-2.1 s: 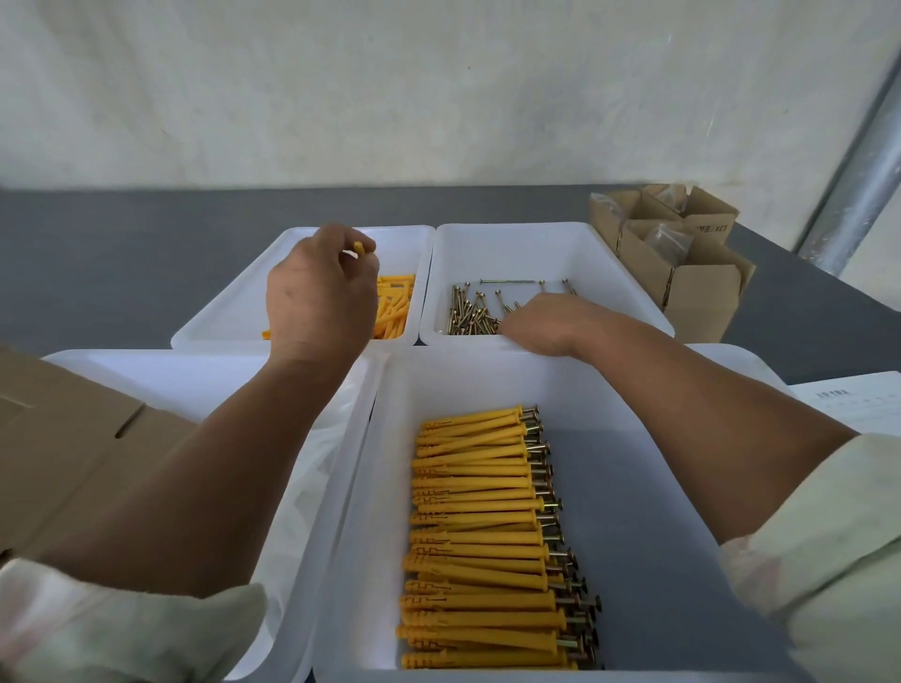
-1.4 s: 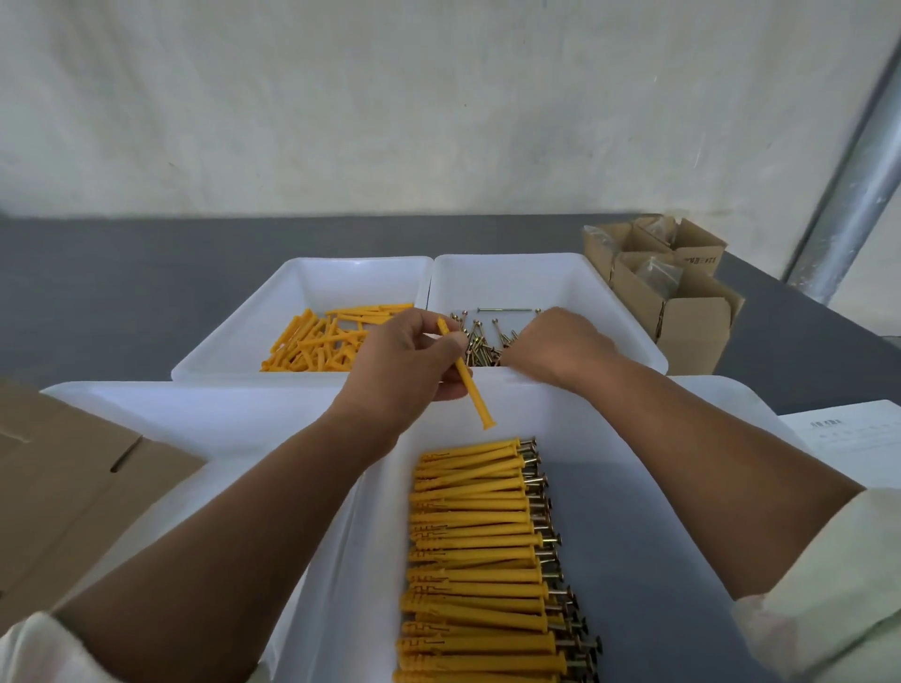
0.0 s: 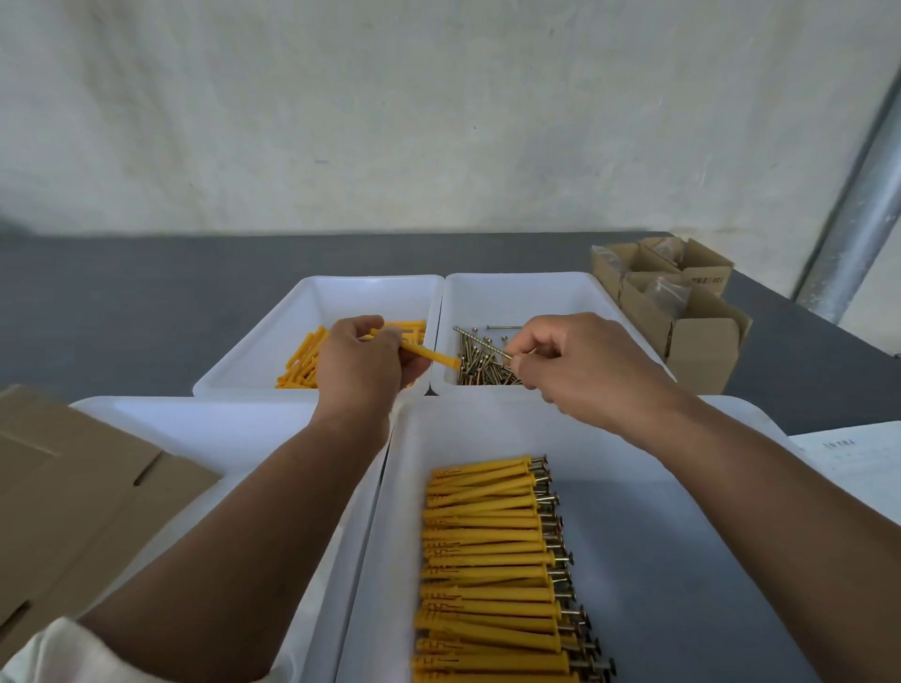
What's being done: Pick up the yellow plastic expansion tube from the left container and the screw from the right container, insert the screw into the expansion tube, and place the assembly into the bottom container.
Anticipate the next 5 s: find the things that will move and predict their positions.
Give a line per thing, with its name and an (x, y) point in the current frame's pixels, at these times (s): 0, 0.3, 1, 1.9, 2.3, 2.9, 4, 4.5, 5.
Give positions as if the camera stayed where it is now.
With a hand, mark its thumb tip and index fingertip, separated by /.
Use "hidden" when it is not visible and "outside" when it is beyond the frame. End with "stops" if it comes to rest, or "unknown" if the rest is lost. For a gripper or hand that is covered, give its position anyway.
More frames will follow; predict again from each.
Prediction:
yellow plastic expansion tube: (415, 348) (396, 346) (419, 349) (459, 367) (479, 524) (482, 574) hidden hidden hidden
brass-colored screw: (489, 346) (477, 364) (476, 378) (518, 420) (551, 534) hidden hidden hidden hidden
left hand: (389, 327)/(386, 316) (368, 330)/(364, 322) (394, 322)/(389, 315) (451, 338)/(439, 331) (431, 338)/(415, 327) (421, 345)/(411, 328) (370, 365)/(376, 370) (365, 371)/(374, 376) (371, 361)/(364, 348)
right hand: (512, 354)/(497, 360) (502, 370)/(493, 382) (495, 383)/(488, 396) (486, 395)/(487, 402) (514, 525)/(513, 521) (521, 575)/(531, 562) (576, 367)/(574, 370) (541, 363)/(565, 353) (541, 356)/(542, 351)

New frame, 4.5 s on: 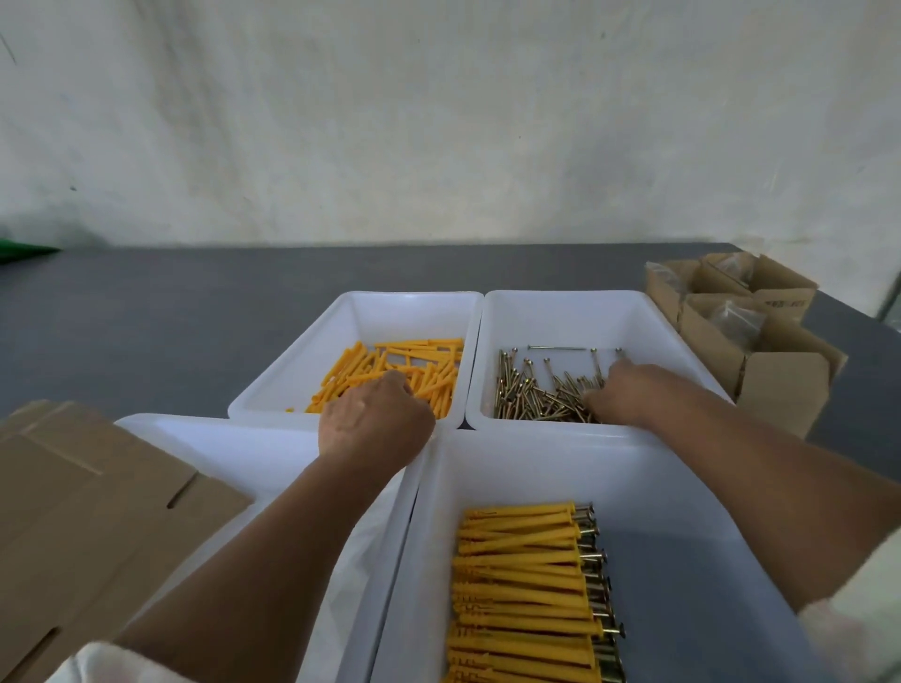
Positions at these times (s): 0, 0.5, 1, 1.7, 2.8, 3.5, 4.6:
yellow plastic expansion tube: hidden hidden hidden hidden (481, 390) (516, 422) (528, 429)
brass-colored screw: hidden hidden hidden hidden (510, 436) (592, 382) (591, 378)
left hand: (398, 396)/(407, 401) (406, 382)/(399, 368) (437, 388)/(422, 396) (428, 363)/(422, 370) (486, 410)/(486, 413) (505, 441)/(510, 449) (511, 447)/(517, 459)
right hand: (588, 392)/(615, 380) (587, 383)/(589, 376) (575, 399)/(579, 391) (551, 416)/(550, 418) (516, 438)/(509, 442) (586, 379)/(590, 335) (599, 360)/(602, 349)

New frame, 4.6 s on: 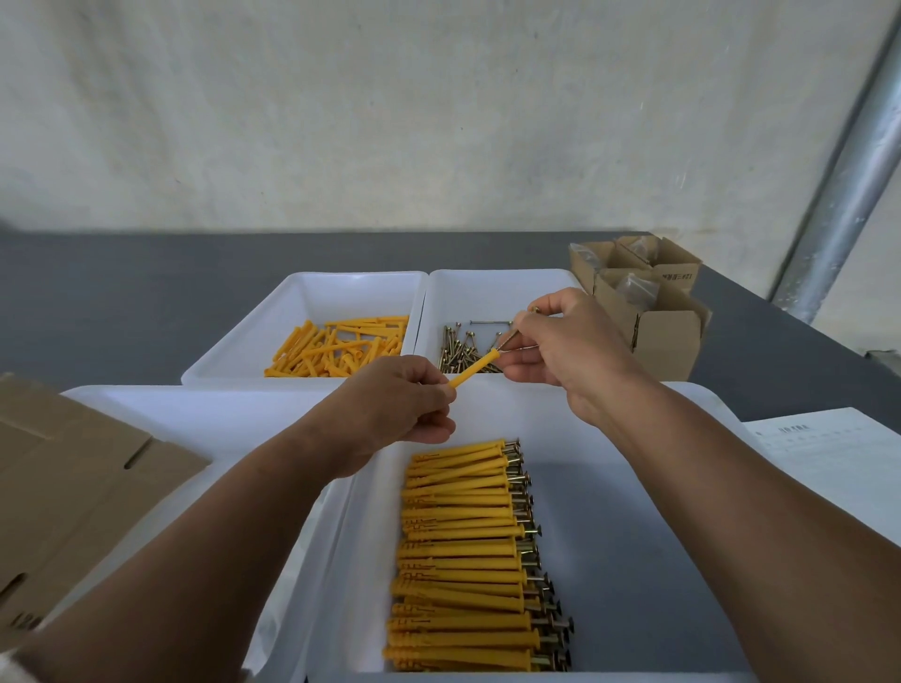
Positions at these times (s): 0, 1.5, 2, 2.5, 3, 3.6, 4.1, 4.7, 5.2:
yellow plastic expansion tube: (462, 376) (462, 374) (463, 379) (486, 415) (494, 459) stops
brass-colored screw: (514, 334) (511, 341) (577, 305) hidden hidden hidden hidden hidden hidden
left hand: (448, 392)/(453, 402) (450, 390)/(453, 400) (449, 392)/(454, 400) (474, 415)/(470, 425) (486, 450)/(483, 454) stops
right hand: (520, 319)/(522, 309) (516, 316)/(506, 338) (586, 297)/(574, 298) (566, 318)/(561, 317) (523, 389)/(541, 385) (543, 352)/(543, 360) (533, 382)/(543, 378) (508, 377)/(530, 368) (517, 347)/(525, 353)

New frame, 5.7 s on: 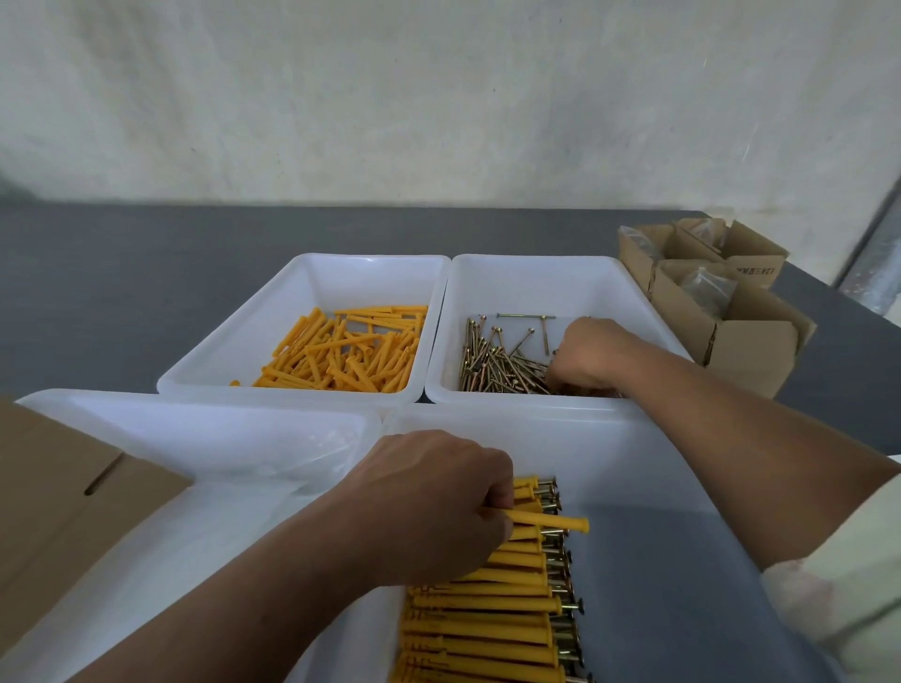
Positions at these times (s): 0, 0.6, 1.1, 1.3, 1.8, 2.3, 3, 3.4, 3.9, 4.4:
yellow plastic expansion tube: (527, 517) (528, 517) (527, 516) (526, 516) (543, 464) (480, 370) (472, 370) (471, 374) (478, 385) (482, 392)
brass-colored screw: hidden (543, 331) (565, 355) (551, 359) (541, 336) (548, 335) (566, 345) (566, 348) (552, 371) (552, 386)
left hand: (519, 503)/(511, 503) (519, 501)/(511, 501) (517, 499)/(509, 499) (522, 500)/(511, 500) (527, 457)/(526, 476) (455, 396)/(474, 391) (434, 386)/(465, 392) (433, 384)/(464, 392) (440, 390)/(465, 396) (444, 397)/(466, 400)
right hand: (553, 369)/(569, 367) (544, 328)/(541, 326) (562, 343)/(549, 342) (554, 355)/(534, 350) (538, 328)/(522, 322) (554, 359)/(531, 341) (603, 340)/(559, 333) (610, 342)/(564, 335) (582, 359)/(535, 342) (560, 388)/(502, 346)

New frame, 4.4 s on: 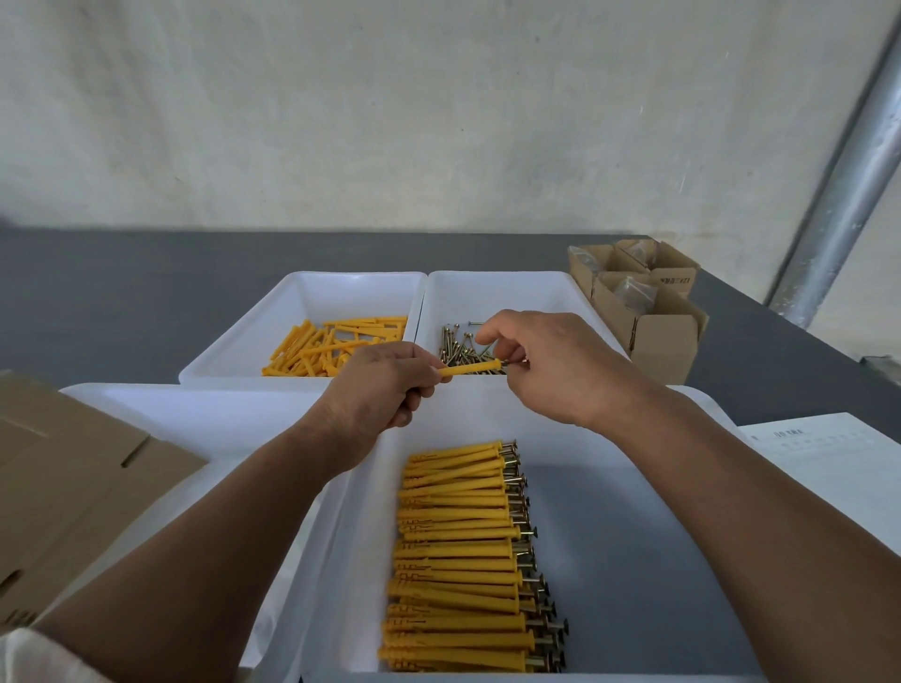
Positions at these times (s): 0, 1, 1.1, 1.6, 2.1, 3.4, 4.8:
yellow plastic expansion tube: (456, 370) (458, 417) (462, 446) (456, 534) hidden hidden hidden
brass-colored screw: (510, 363) hidden hidden (524, 534) hidden hidden hidden
left hand: (427, 375)/(444, 377) (436, 342)/(437, 355) (436, 342)/(437, 352) (437, 351)/(437, 361) (437, 353)/(437, 361) (352, 355)/(345, 357) (333, 290)/(330, 272)
right hand: (516, 364)/(471, 334) (501, 427)/(492, 430) (503, 451)/(490, 454) (489, 535)/(477, 525) (462, 440)/(458, 451) (525, 369)/(528, 386) (527, 313)/(527, 310)

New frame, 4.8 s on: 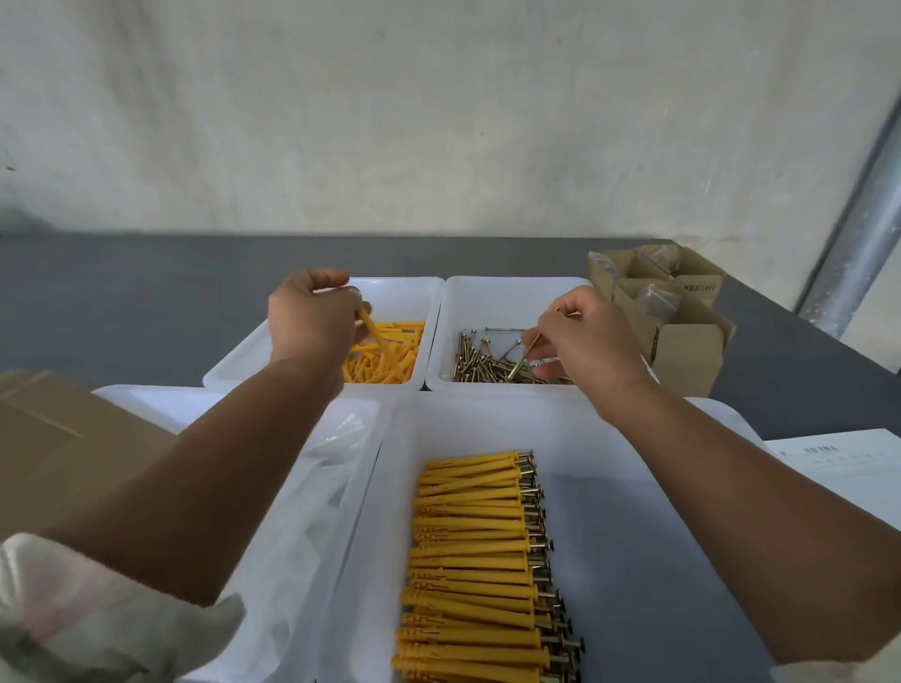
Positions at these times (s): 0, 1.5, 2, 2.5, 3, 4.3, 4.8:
yellow plastic expansion tube: (372, 328) (417, 434) (429, 441) (431, 436) (438, 435) hidden hidden
brass-colored screw: (532, 345) (495, 370) (483, 380) (474, 387) (494, 403) hidden hidden
left hand: (351, 297)/(348, 279) (453, 397)/(472, 381) (462, 396)/(477, 372) (463, 394)/(480, 365) (474, 402)/(497, 385) (385, 361)/(374, 385) (387, 362)/(364, 411)
right hand: (545, 321)/(545, 319) (531, 364)/(474, 337) (515, 374)/(452, 321) (481, 392)/(434, 325) (478, 409)/(463, 410) (505, 366)/(504, 386) (496, 371)/(517, 386)

